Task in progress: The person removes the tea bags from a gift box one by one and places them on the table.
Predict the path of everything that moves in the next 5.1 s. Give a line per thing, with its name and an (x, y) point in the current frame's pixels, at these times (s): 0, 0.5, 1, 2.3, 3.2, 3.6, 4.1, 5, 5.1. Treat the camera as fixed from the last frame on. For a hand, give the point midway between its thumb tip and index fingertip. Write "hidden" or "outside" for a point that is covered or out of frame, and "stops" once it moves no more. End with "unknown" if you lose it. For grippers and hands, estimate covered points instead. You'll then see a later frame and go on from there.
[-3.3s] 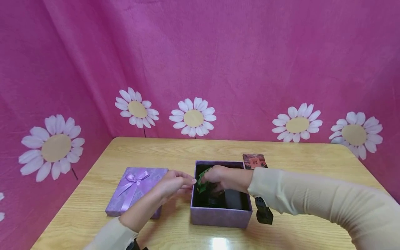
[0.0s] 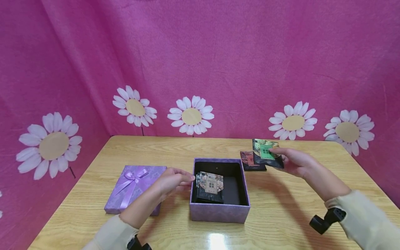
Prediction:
green tea bag: (267, 153) (282, 153) hidden (281, 161) hidden hidden hidden (280, 159) (280, 159)
right hand: (268, 150) (283, 151) unknown

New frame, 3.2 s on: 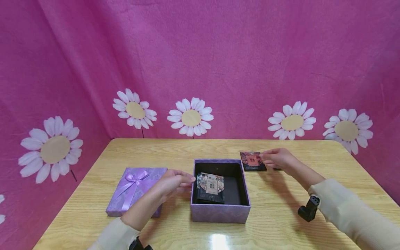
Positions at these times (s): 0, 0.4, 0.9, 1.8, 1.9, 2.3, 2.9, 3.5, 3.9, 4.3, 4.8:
pale pink tea bag: (211, 187) (211, 187) (211, 187) (211, 187) (211, 187) (211, 187) (209, 188) (205, 182) (202, 183) (203, 180) (208, 176)
right hand: (261, 154) (251, 153) (240, 151) (220, 165) (219, 167) (218, 177) (219, 177) (211, 170) (204, 173) (204, 180) (209, 173)

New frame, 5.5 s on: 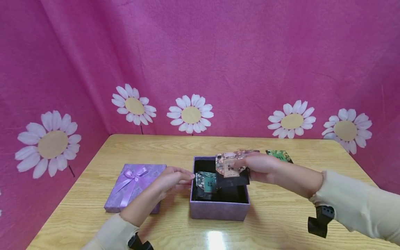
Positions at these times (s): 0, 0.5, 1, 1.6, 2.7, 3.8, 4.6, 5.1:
pale pink tea bag: (232, 169) (258, 157) (268, 165) (261, 178) (259, 184) (254, 190) stops
right hand: (230, 164) (258, 155) (266, 162) (260, 177) (265, 180) (251, 161) (226, 156) (217, 163)

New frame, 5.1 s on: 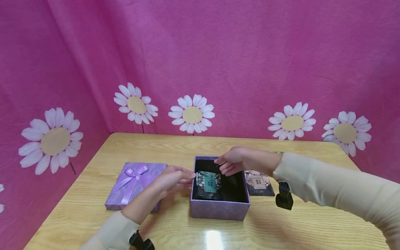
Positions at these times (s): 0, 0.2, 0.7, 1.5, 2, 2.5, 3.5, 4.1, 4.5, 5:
teal tea bag: (209, 185) (209, 185) (209, 185) (207, 186) (203, 182) (202, 177) (211, 177) (220, 176) (225, 170) (237, 163)
right hand: (218, 162) (216, 168) (220, 176) (217, 175) (209, 174) (205, 173) (216, 172) (225, 171) (231, 166) (243, 158)

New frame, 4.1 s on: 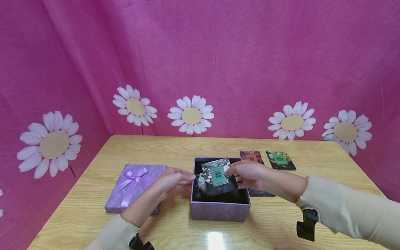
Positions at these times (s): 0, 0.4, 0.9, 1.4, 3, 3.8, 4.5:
teal tea bag: (219, 177) (225, 171) (237, 164) (258, 167) hidden (291, 184) (290, 186)
right hand: (225, 172) (231, 167) (242, 159) (262, 162) unknown

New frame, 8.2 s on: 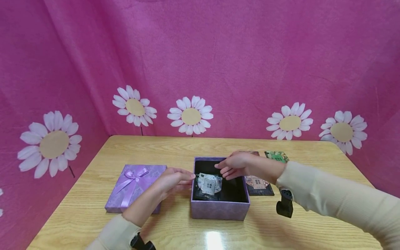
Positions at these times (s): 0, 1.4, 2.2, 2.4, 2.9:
pale gray tea bag: (208, 187) (207, 187) (203, 183) (201, 181) (201, 180)
right hand: (218, 166) (216, 177) (209, 171) (204, 170) (203, 177)

